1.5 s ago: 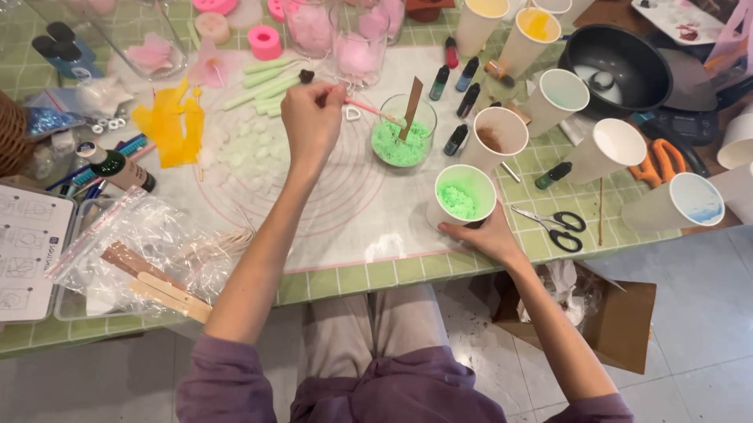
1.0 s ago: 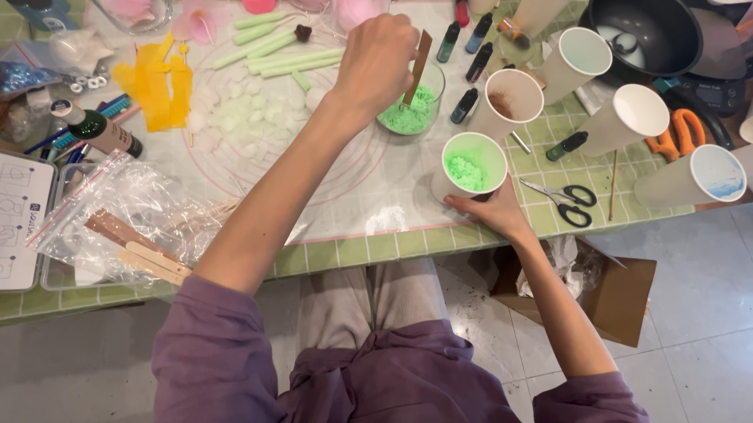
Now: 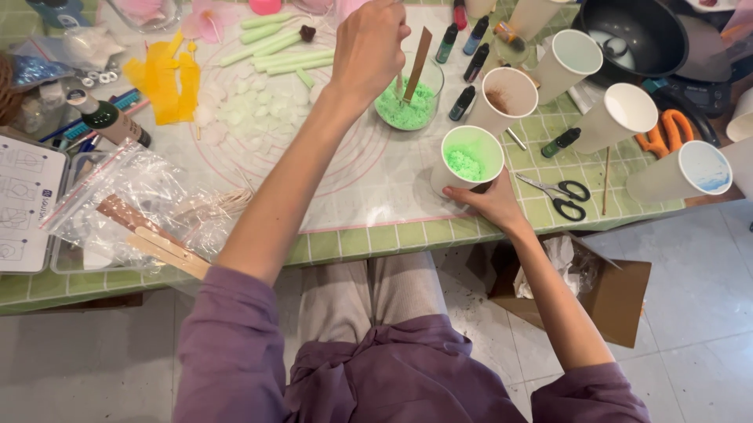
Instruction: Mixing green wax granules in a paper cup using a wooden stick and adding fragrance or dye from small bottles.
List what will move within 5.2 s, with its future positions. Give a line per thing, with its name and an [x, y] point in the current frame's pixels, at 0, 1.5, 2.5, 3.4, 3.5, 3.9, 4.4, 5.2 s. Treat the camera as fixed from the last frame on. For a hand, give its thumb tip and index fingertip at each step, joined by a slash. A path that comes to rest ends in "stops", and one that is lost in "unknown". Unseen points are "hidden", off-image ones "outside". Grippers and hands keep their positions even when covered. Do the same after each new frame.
small pink stirring spoon: [399, 89] [464, 149] stops
small green dye bottle: [558, 145] [579, 165] [452, 216] [431, 171] [428, 165] [448, 175] [453, 191] [432, 197]
black dye bottle cap: [573, 134] [604, 157] [469, 212] [535, 167] [538, 164] [530, 169] [491, 189] [464, 193]
left hand: [399, 31]/[396, 33] [450, 210]/[451, 199] [442, 220]/[449, 205] [423, 181]/[429, 172] [430, 177]/[432, 159] [450, 190]/[453, 166] [464, 207]/[466, 186] [437, 208]/[444, 193]
right hand: [448, 193]/[461, 156] [601, 157]/[610, 148] [463, 220]/[463, 203] [524, 181]/[525, 157] [527, 178]/[527, 156] [519, 185]/[521, 160] [485, 207]/[486, 184] [463, 210]/[456, 182]

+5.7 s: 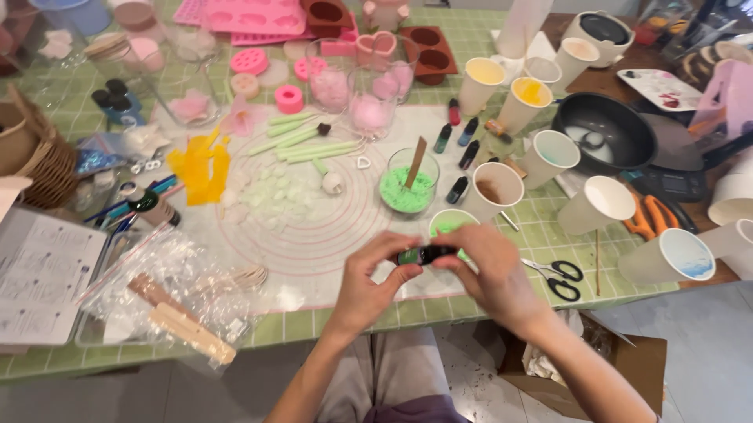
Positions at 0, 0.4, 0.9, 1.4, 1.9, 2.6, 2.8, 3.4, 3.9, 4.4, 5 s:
small green dye bottle: [411, 255] [470, 131] [453, 148] [436, 164] stops
black dye bottle cap: [438, 251] [483, 118] hidden hidden hidden hidden hidden hidden hidden hidden hidden
kraft paper bowl of small bottles: [14, 139] [14, 139] [14, 139] [14, 139] [14, 139] outside outside [62, 74] [310, 251] [347, 279] [347, 279]
left hand: [414, 268]/[419, 240] [350, 229]/[351, 213] [338, 240]/[341, 226] [308, 240]/[308, 223] [61, 107]/[47, 97] outside outside [31, 106]/[48, 102] [276, 305]/[281, 296] [298, 318]/[301, 307] [331, 277]/[344, 261]
right hand: [441, 262]/[440, 238] [482, 123]/[485, 107] [456, 158]/[460, 145] [458, 131]/[466, 126] [383, 184]/[384, 171] [336, 268]/[342, 263] [331, 273]/[338, 269] [335, 280]/[340, 276] [391, 294]/[389, 288] [391, 294]/[389, 287] [401, 275]/[400, 272]

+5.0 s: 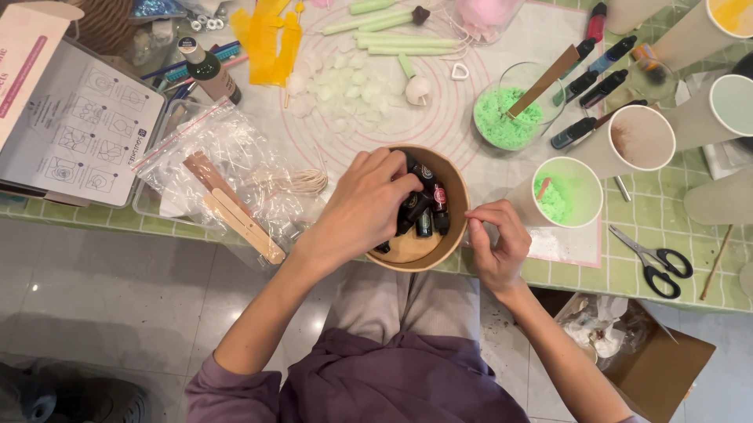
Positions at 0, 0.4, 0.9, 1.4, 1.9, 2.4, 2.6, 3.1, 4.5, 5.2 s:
dark dropper bottle with green label: hidden hidden hidden hidden hidden hidden hidden hidden [448, 188] [448, 207]
black dropper bottle cap: hidden hidden hidden hidden hidden hidden hidden hidden [478, 163] [469, 190]
left hand: [395, 201]/[415, 187] [398, 203]/[416, 205] [380, 195]/[402, 189] [372, 191]/[395, 185] [352, 204]/[356, 205] [353, 214]/[358, 214] [351, 207]/[371, 191] [362, 222]/[378, 206] [460, 201]/[451, 171] [438, 214]/[456, 203]
right hand: [473, 218]/[473, 214] [473, 217]/[474, 213] [474, 219]/[474, 215] [474, 218]/[475, 214] [475, 216]/[475, 213] [476, 216]/[474, 212] [476, 215]/[475, 213] [474, 215]/[474, 212] [469, 171]/[479, 167] [476, 204]/[454, 171]

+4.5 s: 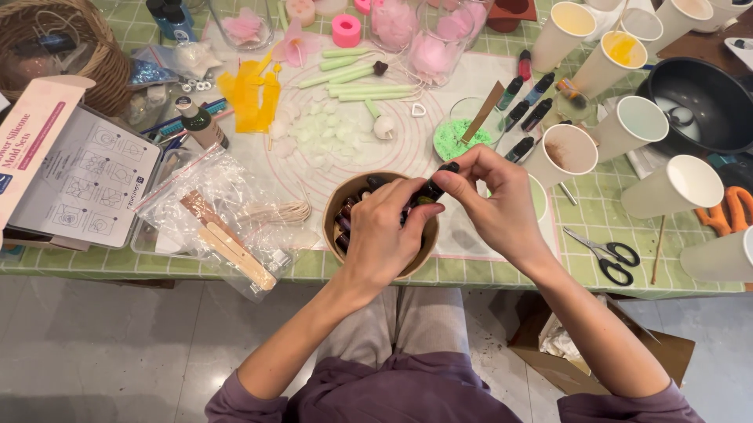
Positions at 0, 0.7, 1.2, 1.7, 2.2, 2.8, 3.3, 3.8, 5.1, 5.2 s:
dark dropper bottle with green label: [424, 196] [425, 209] [414, 206] [412, 208] [413, 207] [413, 208] [419, 203] [434, 193] [441, 197] [441, 200]
black dropper bottle cap: [446, 174] [439, 188] [439, 189] [438, 189] [439, 191] [439, 193] [445, 190] [458, 178] [466, 184] [467, 188]
left hand: [435, 206]/[425, 182] [419, 220]/[433, 210] [422, 220]/[411, 191] [417, 224]/[411, 198] [413, 218]/[407, 192] [415, 219]/[410, 193] [421, 209]/[426, 191] [425, 200]/[438, 190] [433, 206]/[446, 197] [432, 208]/[448, 200]
right hand: [440, 180]/[448, 177] [446, 199]/[426, 175] [444, 205]/[433, 182] [450, 211]/[433, 179] [438, 206]/[432, 183] [442, 207]/[434, 182] [449, 199]/[439, 176] [455, 194]/[453, 177] [466, 211]/[462, 174] [470, 208]/[460, 182]

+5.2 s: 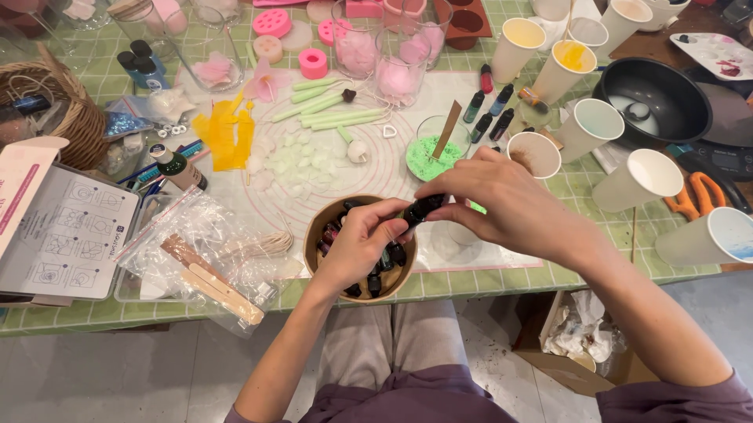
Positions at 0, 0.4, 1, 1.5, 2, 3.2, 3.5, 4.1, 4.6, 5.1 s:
dark dropper bottle with green label: [411, 215] [406, 212] [411, 231] [423, 224] [444, 187] [478, 187] [479, 188] [481, 190] [458, 169] [429, 179]
black dropper bottle cap: [432, 202] [430, 200] [423, 204] [457, 191] [542, 178] [539, 199] [540, 198] [540, 197] [509, 183] [459, 175]
left hand: [405, 223]/[420, 214] [401, 221]/[408, 202] [402, 223]/[409, 237] [413, 221]/[437, 236] [440, 204]/[443, 176] [464, 196]/[470, 182] [463, 198]/[470, 183] [470, 195]/[471, 184] [461, 176]/[466, 165] [430, 181]/[436, 180]
right hand: [437, 221]/[425, 196] [434, 219]/[426, 191] [459, 222]/[418, 214] [460, 206]/[443, 184] [538, 189]/[536, 169] [541, 204]/[536, 191] [541, 203]/[538, 190] [541, 203]/[537, 190] [506, 194]/[511, 170] [468, 187]/[463, 160]

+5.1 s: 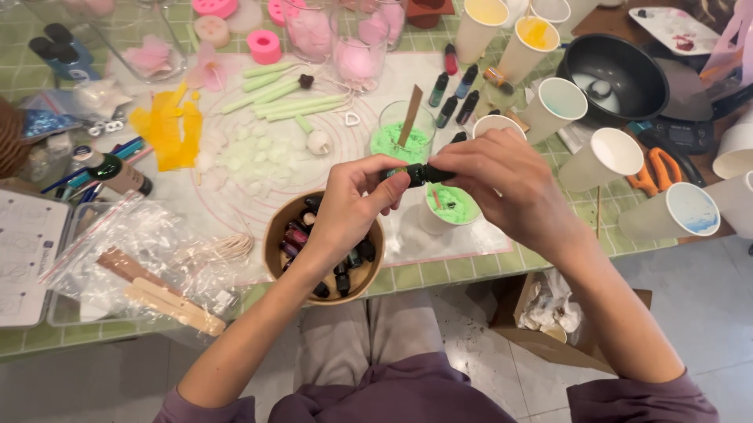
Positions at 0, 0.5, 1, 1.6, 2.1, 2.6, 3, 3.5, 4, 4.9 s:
kraft paper bowl of small bottles: [324, 247] [324, 247] [324, 247] [324, 247] [324, 247] [324, 247] [324, 247] [335, 243] [318, 234] outside
dark dropper bottle with green label: [406, 176] [366, 184] [344, 191] [339, 203] [330, 205] [344, 225] [333, 231] [334, 258] hidden hidden
black dropper bottle cap: [438, 173] [397, 173] [370, 178] [374, 194] [354, 192] [377, 212] [360, 220] hidden hidden hidden
left hand: [406, 178]/[413, 175] [358, 188]/[371, 179] [336, 194]/[351, 188] [347, 211]/[341, 191] [336, 207]/[341, 196] [348, 230]/[340, 212] [341, 243]/[335, 225] [352, 273]/[324, 235] [313, 273]/[298, 265] outside
right hand: [447, 185]/[441, 157] [433, 158]/[394, 123] [373, 208]/[360, 162] [376, 183]/[399, 194] [363, 202]/[363, 170] [372, 193]/[406, 224] [364, 229]/[357, 203] [368, 243]/[383, 238] [405, 211]/[404, 204] [441, 197]/[433, 191]

